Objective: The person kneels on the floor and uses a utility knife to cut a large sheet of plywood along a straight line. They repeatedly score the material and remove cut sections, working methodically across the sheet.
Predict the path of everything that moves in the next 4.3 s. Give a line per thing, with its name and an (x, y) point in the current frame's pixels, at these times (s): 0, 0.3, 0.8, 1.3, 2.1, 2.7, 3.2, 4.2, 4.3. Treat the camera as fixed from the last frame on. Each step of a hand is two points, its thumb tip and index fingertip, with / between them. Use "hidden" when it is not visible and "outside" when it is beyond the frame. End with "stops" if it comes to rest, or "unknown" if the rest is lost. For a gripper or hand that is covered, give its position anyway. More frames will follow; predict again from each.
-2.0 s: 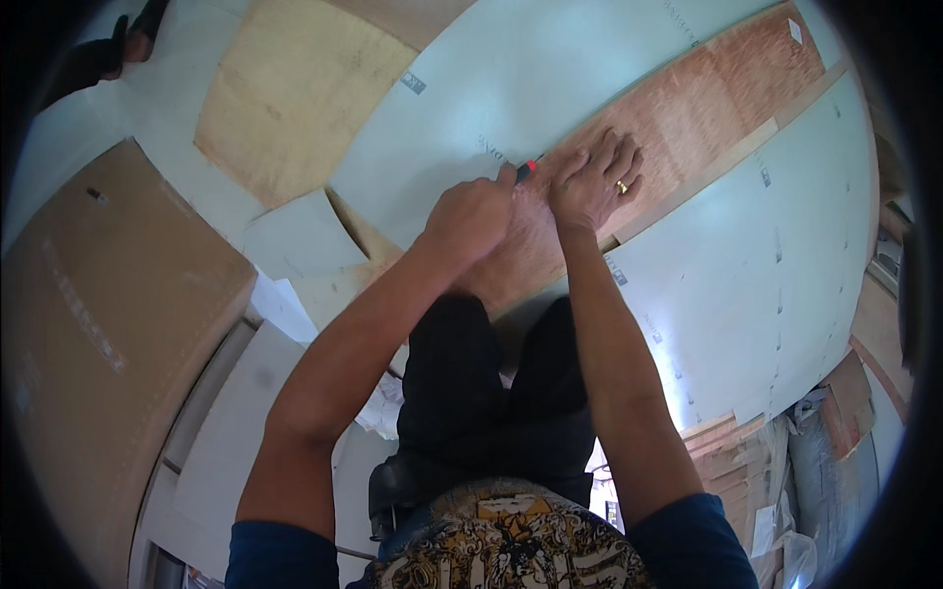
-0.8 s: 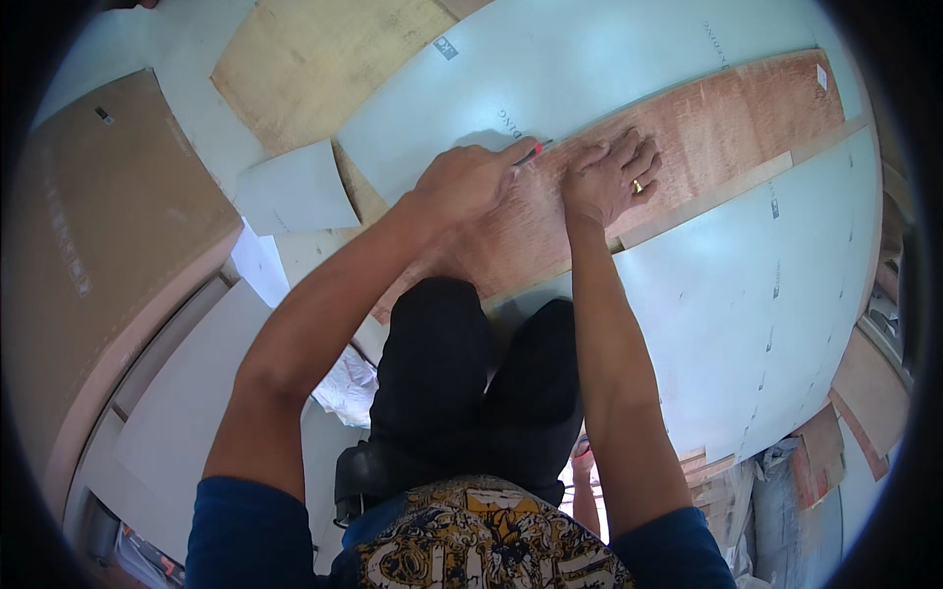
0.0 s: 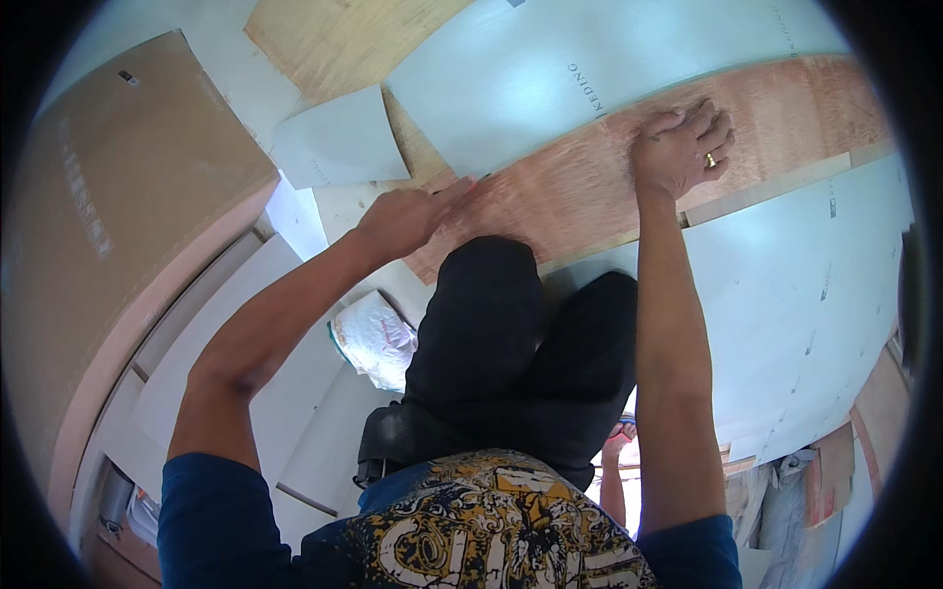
red and black utility knife: (466, 190) (464, 190) (601, 117) (520, 156) (601, 109) (503, 164) (538, 143) (530, 151) (525, 149)
left hand: (437, 215)/(466, 182) (438, 204)/(470, 170) (587, 131)/(609, 111) (497, 180)/(524, 150) (588, 132)/(604, 108) (483, 189)/(514, 158) (502, 170)/(536, 128) (515, 172)/(544, 142) (508, 175)/(537, 145)

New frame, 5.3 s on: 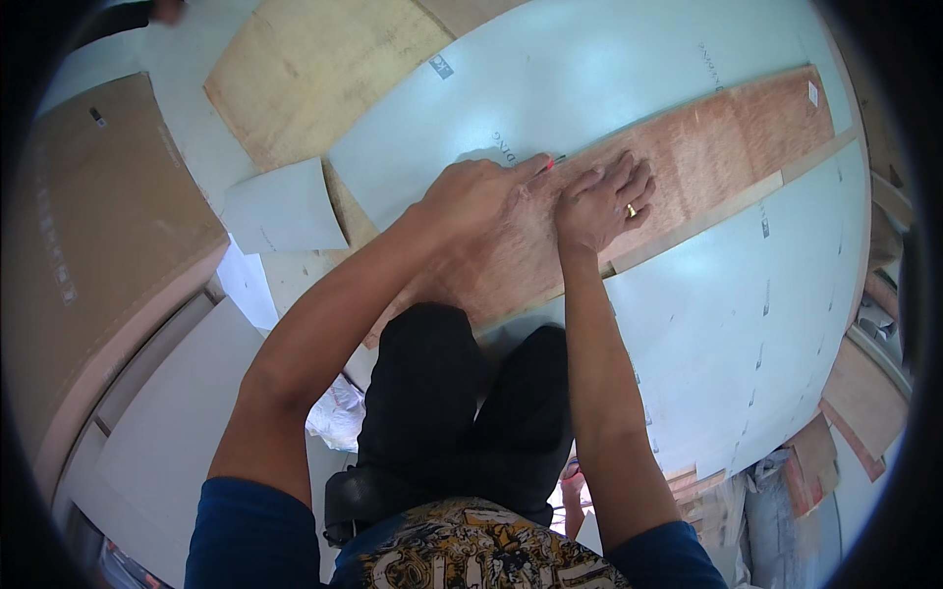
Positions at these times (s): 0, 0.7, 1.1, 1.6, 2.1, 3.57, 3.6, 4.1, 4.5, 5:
red and black utility knife: (538, 168) (450, 222) (378, 268) (358, 268) (343, 272) (316, 213) (317, 214) (376, 259) (362, 264) (463, 195)
long reddish plywood plank: (619, 196) (619, 196) (619, 196) (619, 196) (634, 212) (652, 301) (651, 301) (640, 229) (614, 219) (625, 226)
left hand: (511, 190)/(541, 157) (425, 248)/(458, 221) (356, 299)/(383, 266) (357, 293)/(351, 266) (360, 280)/(352, 273) (345, 208)/(335, 202) (342, 210)/(333, 205) (396, 265)/(390, 259) (383, 252)/(382, 256) (471, 212)/(469, 177)
right hand: (596, 168)/(632, 156) (596, 165)/(630, 151) (590, 164)/(626, 149) (601, 166)/(635, 154) (540, 235)/(549, 188) (633, 300)/(657, 278) (631, 295)/(654, 273) (580, 192)/(602, 141) (573, 181)/(597, 141) (558, 189)/(554, 154)

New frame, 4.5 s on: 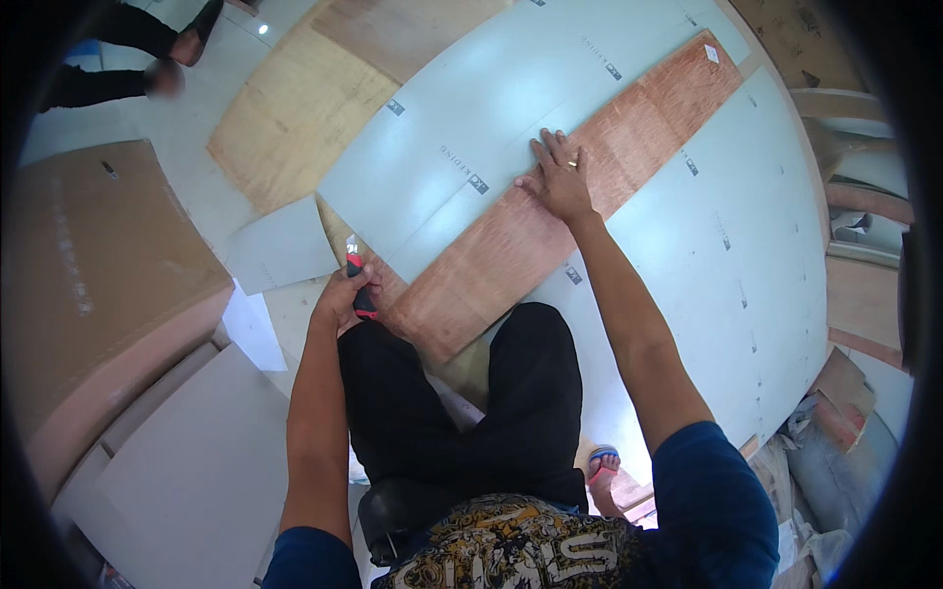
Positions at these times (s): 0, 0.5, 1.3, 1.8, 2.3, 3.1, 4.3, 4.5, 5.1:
red and black utility knife: (357, 280) (432, 202) (487, 165) (486, 164) (512, 138) (521, 137) (499, 148) (487, 160) (479, 170)
left hand: (374, 267)/(373, 272) (440, 214)/(433, 188) (480, 181)/(486, 148) (478, 180)/(482, 148) (503, 153)/(510, 121) (509, 153)/(515, 125) (486, 168)/(495, 143) (475, 177)/(483, 150) (466, 188)/(474, 156)
right hand: (518, 176)/(531, 141) (505, 182)/(497, 157) (531, 163)/(536, 135) (532, 165)/(533, 132) (530, 163)/(549, 138) (527, 163)/(544, 135) (526, 161)/(541, 133) (530, 160)/(544, 133) (534, 159)/(545, 131)

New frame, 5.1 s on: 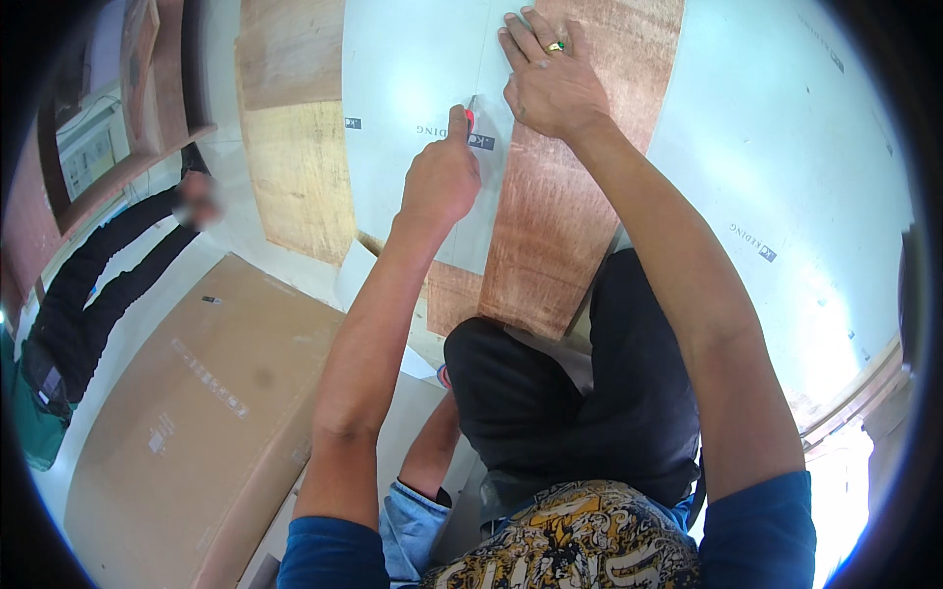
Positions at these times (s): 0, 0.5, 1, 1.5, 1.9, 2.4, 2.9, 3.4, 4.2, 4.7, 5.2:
red and black utility knife: (469, 125) (464, 158) (461, 108) (480, 50) (485, 25) (485, 31) (478, 63) (475, 94) (468, 121) (465, 155) (444, 199)
left hand: (466, 155)/(454, 113) (463, 186)/(447, 142) (466, 130)/(445, 92) (487, 68)/(466, 30) (489, 44)/(467, 11) (483, 61)/(467, 21) (476, 90)/(466, 57) (475, 122)/(462, 82) (469, 151)/(452, 107) (466, 183)/(450, 145) (453, 211)/(432, 169)

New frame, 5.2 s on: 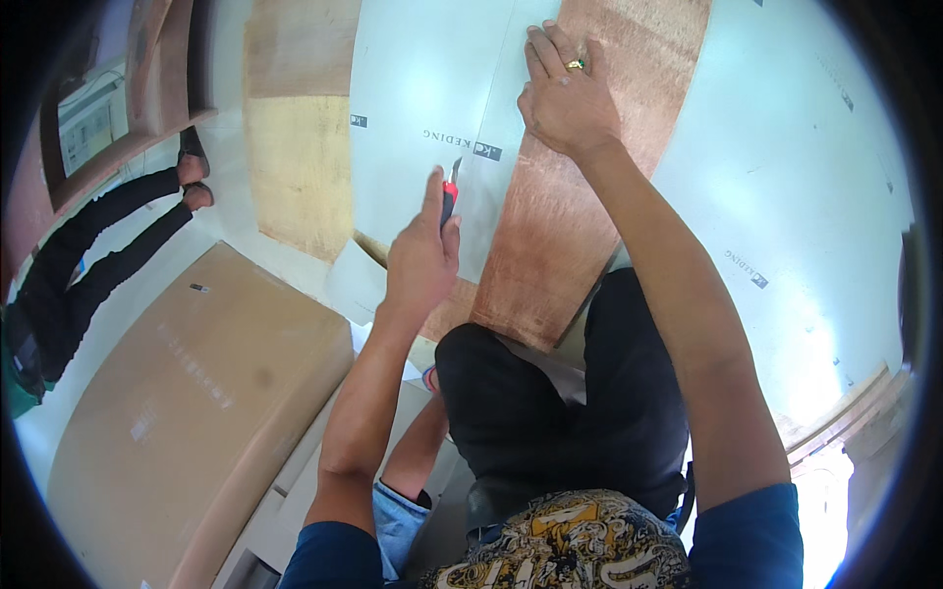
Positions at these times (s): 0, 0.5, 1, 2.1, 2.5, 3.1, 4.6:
red and black utility knife: (448, 200) (427, 183) outside outside outside outside outside
left hand: (457, 213)/(438, 169) (433, 173)/(439, 175) outside outside outside outside outside
right hand: (537, 80)/(540, 40) (508, 150)/(490, 126) outside outside outside outside outside

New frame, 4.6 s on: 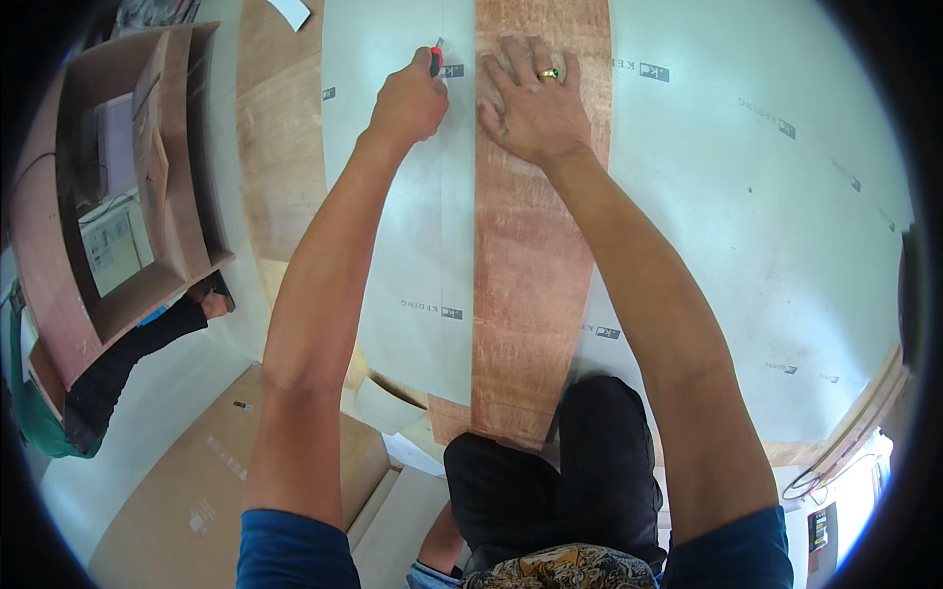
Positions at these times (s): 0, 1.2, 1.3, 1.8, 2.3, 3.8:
red and black utility knife: (435, 62) (438, 139) (434, 152) (435, 200) (433, 236) (417, 253)
left hand: (437, 82)/(431, 67) (438, 167)/(428, 133) (438, 175)/(425, 141) (438, 225)/(425, 189) (438, 259)/(426, 224) (420, 278)/(411, 240)
right hand: (487, 101)/(492, 57) (490, 96)/(496, 50) (489, 96)/(495, 50) (488, 95)/(494, 49) (485, 93)/(491, 47) (501, 101)/(516, 54)

